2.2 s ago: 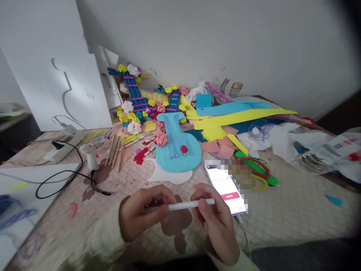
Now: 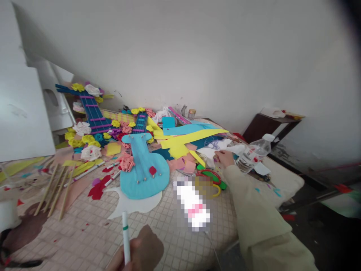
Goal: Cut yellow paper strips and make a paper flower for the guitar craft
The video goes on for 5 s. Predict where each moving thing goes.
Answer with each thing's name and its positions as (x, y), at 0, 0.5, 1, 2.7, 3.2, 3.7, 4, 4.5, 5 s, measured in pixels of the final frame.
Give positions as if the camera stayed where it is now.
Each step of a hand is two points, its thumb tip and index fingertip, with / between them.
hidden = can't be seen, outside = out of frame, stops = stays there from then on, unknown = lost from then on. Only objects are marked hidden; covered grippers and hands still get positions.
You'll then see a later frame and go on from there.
white marker with green band: hidden (136, 232) (148, 242) (150, 265) hidden hidden hidden hidden hidden
white tissue: (213, 154) (227, 148) (124, 228) (126, 239) (195, 189) (218, 172) stops
right hand: (216, 149)/(218, 147) (232, 141)/(234, 143) (172, 218)/(163, 215) (155, 236)/(153, 261) unknown

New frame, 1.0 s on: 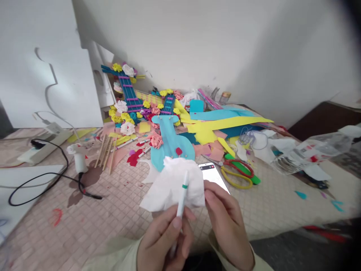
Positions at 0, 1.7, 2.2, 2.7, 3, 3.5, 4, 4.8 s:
white marker with green band: (181, 207) (182, 224) hidden hidden hidden hidden hidden hidden
white tissue: (171, 187) (172, 196) (229, 173) (255, 163) stops
left hand: (180, 215)/(193, 222) (180, 245)/(199, 257) (127, 149)/(130, 147) (128, 140)/(127, 138) (141, 168)/(143, 161) (144, 176)/(150, 170) stops
right hand: (204, 193)/(195, 189) (188, 204)/(185, 223) unknown

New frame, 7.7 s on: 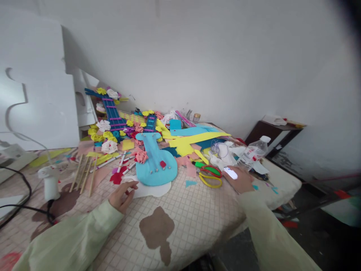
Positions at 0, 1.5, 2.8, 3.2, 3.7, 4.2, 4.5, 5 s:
white tissue: (221, 162) (225, 150) (219, 142) stops
smartphone: (231, 174) hidden (240, 185) stops
folded yellow paper strip: (201, 157) (201, 157) (160, 167) (144, 180) (140, 178) (138, 179) (141, 181) (147, 177)
left hand: (132, 190)/(137, 184) (134, 193)/(140, 189) (138, 182)/(142, 177) (143, 177)/(146, 173) (140, 179)/(142, 175) (139, 175)/(140, 175) (140, 174)/(142, 177) (148, 185)/(143, 171)
right hand: (225, 173)/(228, 168) (219, 158)/(221, 156) (159, 163)/(159, 165) (140, 182)/(139, 184) (141, 192)/(140, 193) (139, 192)/(137, 195) (143, 190)/(144, 197) (151, 181)/(147, 182)

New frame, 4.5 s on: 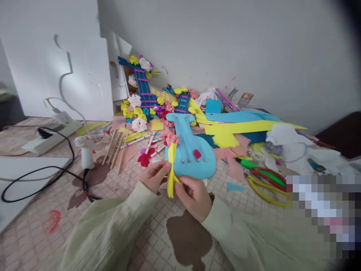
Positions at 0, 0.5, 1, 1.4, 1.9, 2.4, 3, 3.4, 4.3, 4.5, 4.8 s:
folded yellow paper strip: (171, 171) (179, 167) (184, 163) (180, 168) (179, 172) stops
left hand: (172, 162)/(172, 165) (182, 180)/(175, 159) (181, 189)/(184, 164) (174, 178)/(181, 168) (176, 176)/(178, 156) (176, 178)/(178, 152) (176, 178)/(178, 163) (176, 177)/(176, 166) (179, 180)/(179, 167) (176, 177)/(178, 168) (175, 176)/(178, 170)
right hand: (175, 184)/(174, 192) (185, 174)/(180, 174) (190, 170)/(185, 170) (186, 174)/(182, 173) (185, 175)/(180, 175) (183, 176)/(180, 177) (184, 176)/(181, 177) (185, 176)/(182, 179) (185, 175)/(182, 176) stops

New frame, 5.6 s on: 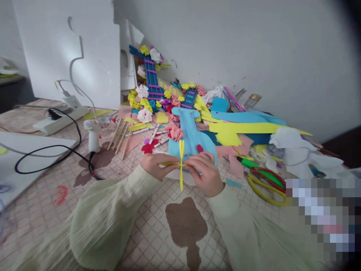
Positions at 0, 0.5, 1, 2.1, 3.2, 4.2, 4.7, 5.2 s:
right hand: (187, 165)/(184, 166) (187, 165)/(184, 166) (185, 165)/(183, 158) (184, 168)/(184, 159) (188, 165)/(186, 163) (188, 164)/(184, 164) (188, 164)/(191, 156) (188, 164)/(185, 161)

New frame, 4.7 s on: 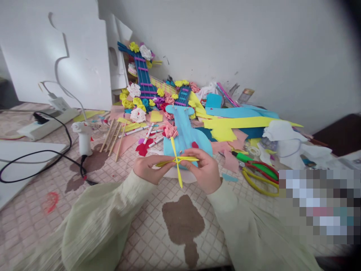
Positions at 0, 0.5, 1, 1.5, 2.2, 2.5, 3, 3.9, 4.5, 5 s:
folded yellow paper strip: (177, 160) (177, 161) (177, 163) (178, 164) (178, 166) (177, 168) (178, 172) (178, 176) (179, 167) (177, 166)
left hand: (173, 163)/(173, 160) (174, 165)/(176, 161) (173, 164)/(178, 163) (175, 164)/(176, 161) (177, 167)/(176, 164) (178, 170)/(176, 167) (179, 173)/(177, 173) (175, 177)/(176, 177) (176, 173)/(176, 162) (171, 164)/(173, 160)
right hand: (182, 162)/(185, 154) (182, 162)/(179, 159) (179, 166)/(177, 160) (180, 166)/(177, 163) (178, 168)/(178, 166) (179, 168)/(178, 169) (182, 172)/(178, 176) (182, 175)/(179, 182) (181, 170)/(180, 170) (182, 182)/(180, 165)

